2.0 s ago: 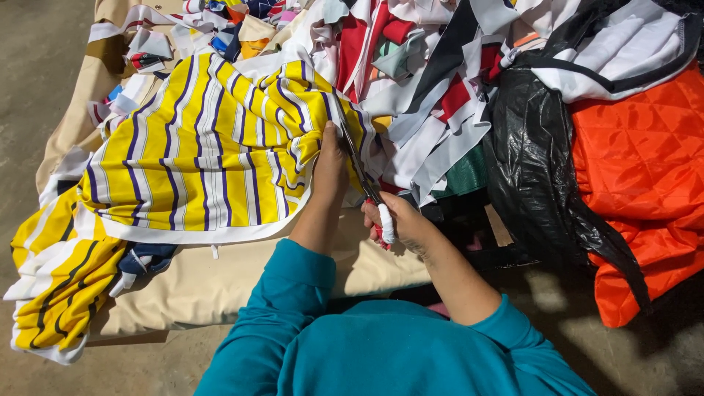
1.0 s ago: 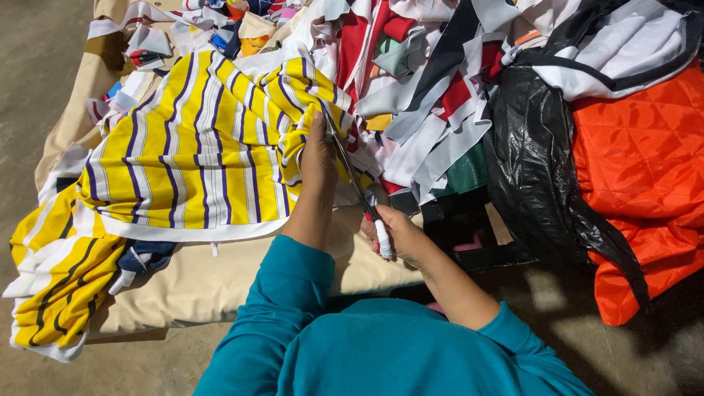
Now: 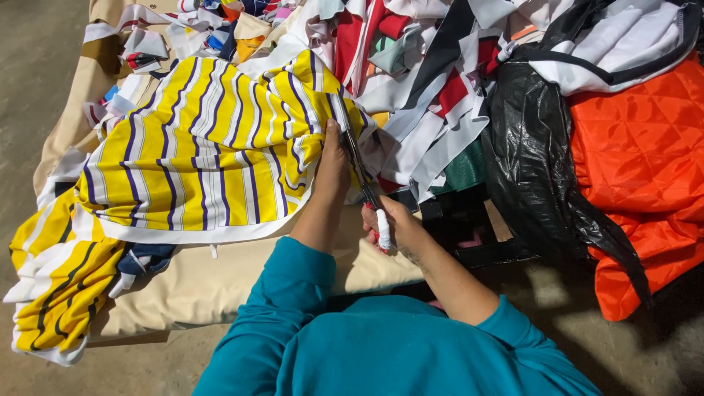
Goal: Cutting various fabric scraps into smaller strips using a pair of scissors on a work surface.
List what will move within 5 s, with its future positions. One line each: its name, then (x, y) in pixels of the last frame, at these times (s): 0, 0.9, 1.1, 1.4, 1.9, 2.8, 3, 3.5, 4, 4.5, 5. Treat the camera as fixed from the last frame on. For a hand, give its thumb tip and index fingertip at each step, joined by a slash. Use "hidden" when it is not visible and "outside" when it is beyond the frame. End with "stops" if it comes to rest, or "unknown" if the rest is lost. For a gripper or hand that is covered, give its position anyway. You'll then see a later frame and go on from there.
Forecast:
left hand: (334, 118)/(339, 113) (333, 121)/(340, 118) (336, 120)/(340, 115) (320, 111)/(328, 111) (334, 122)/(346, 123) (327, 114)/(330, 112) (329, 114)/(330, 121) (332, 112)/(338, 115) (333, 109)/(335, 112) (338, 109)/(337, 113) (317, 107)/(329, 110)

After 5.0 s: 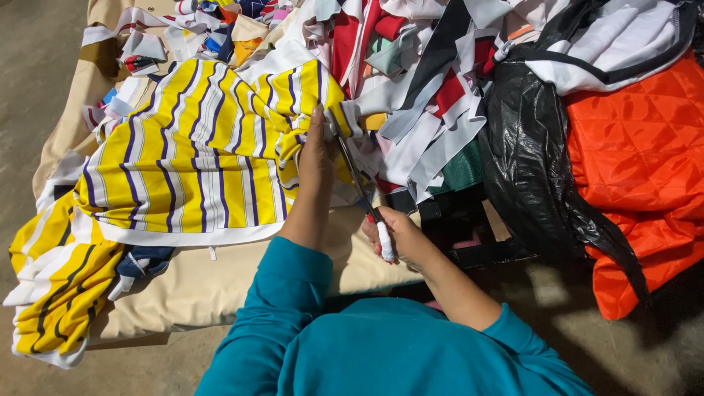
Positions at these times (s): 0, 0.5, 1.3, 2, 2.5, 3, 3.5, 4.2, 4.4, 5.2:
left hand: (314, 108)/(326, 110) (319, 110)/(332, 103) (328, 108)/(328, 107) (335, 112)/(333, 115) (325, 112)/(332, 112) (321, 115)/(328, 114) (323, 112)/(331, 117) (319, 107)/(326, 113) (319, 106)/(324, 109) (322, 114)/(340, 106)

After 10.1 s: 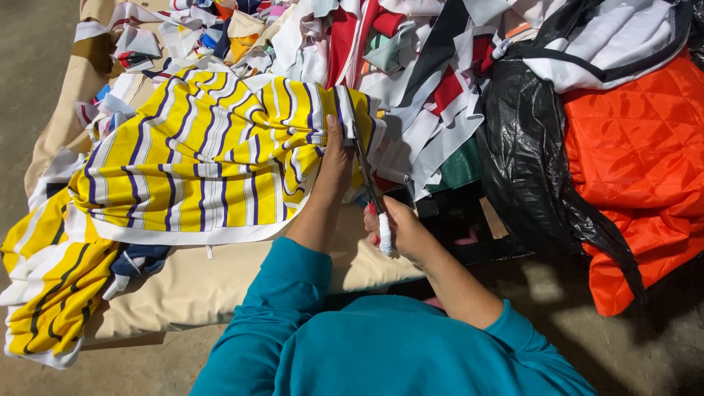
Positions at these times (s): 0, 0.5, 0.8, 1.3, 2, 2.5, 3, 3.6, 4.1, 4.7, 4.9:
left hand: (330, 119)/(340, 106) (313, 104)/(325, 102) (312, 110)/(329, 106) (325, 113)/(344, 103) (326, 111)/(332, 100) (330, 111)/(337, 103) (332, 107)/(340, 105) (338, 107)/(345, 108) (336, 109)/(338, 112) stops
right hand: (359, 209)/(366, 218) (356, 232)/(365, 228) (355, 223)/(360, 230) (362, 217)/(364, 222) (362, 215)/(369, 224) (360, 211)/(365, 217) (356, 220)/(363, 223) (363, 216)/(365, 219) (362, 212)/(368, 222) (360, 217)/(369, 225) (364, 212)/(367, 218)

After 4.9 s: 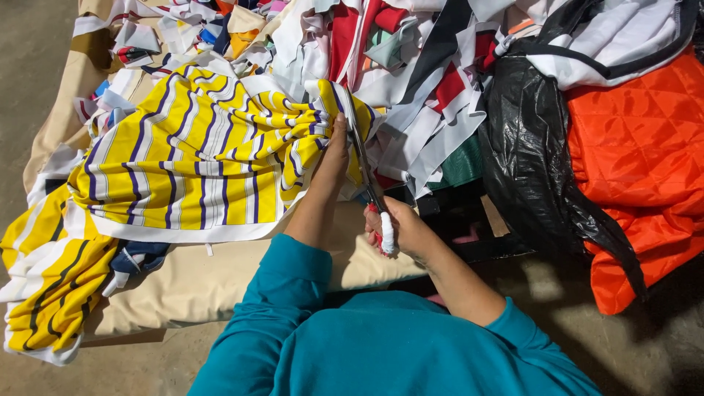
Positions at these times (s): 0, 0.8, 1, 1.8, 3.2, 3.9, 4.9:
left hand: (340, 106)/(338, 111) (327, 102)/(328, 111) (331, 107)/(339, 111) (322, 105)/(323, 104) (337, 105)/(341, 99) stops

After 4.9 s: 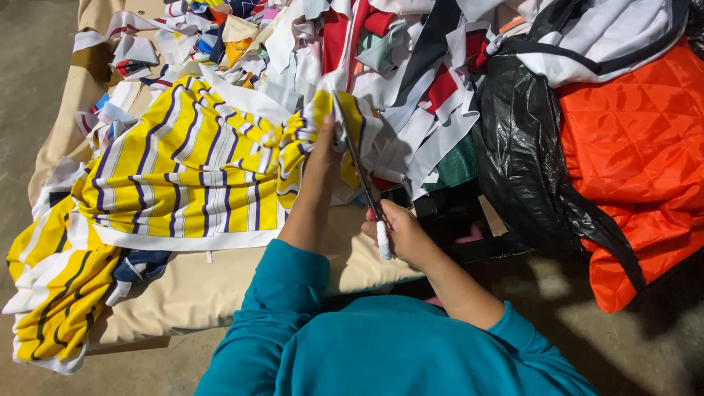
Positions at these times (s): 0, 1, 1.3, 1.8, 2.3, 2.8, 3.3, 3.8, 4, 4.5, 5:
left hand: (328, 111)/(336, 106) (326, 118)/(346, 110) (332, 118)/(343, 107) (334, 113)/(344, 107) (330, 115)/(338, 112) (325, 113)/(340, 105) (327, 114)/(343, 108) (327, 110)/(335, 104) (324, 111)/(325, 109) (337, 118)/(336, 123) (333, 121)/(335, 121)
right hand: (358, 227)/(366, 221) (360, 213)/(358, 216) (361, 213)/(359, 215) (360, 213)/(359, 215) (361, 219)/(359, 218) (363, 216)/(359, 216) (362, 212)/(363, 216) (359, 218)/(366, 220) stops

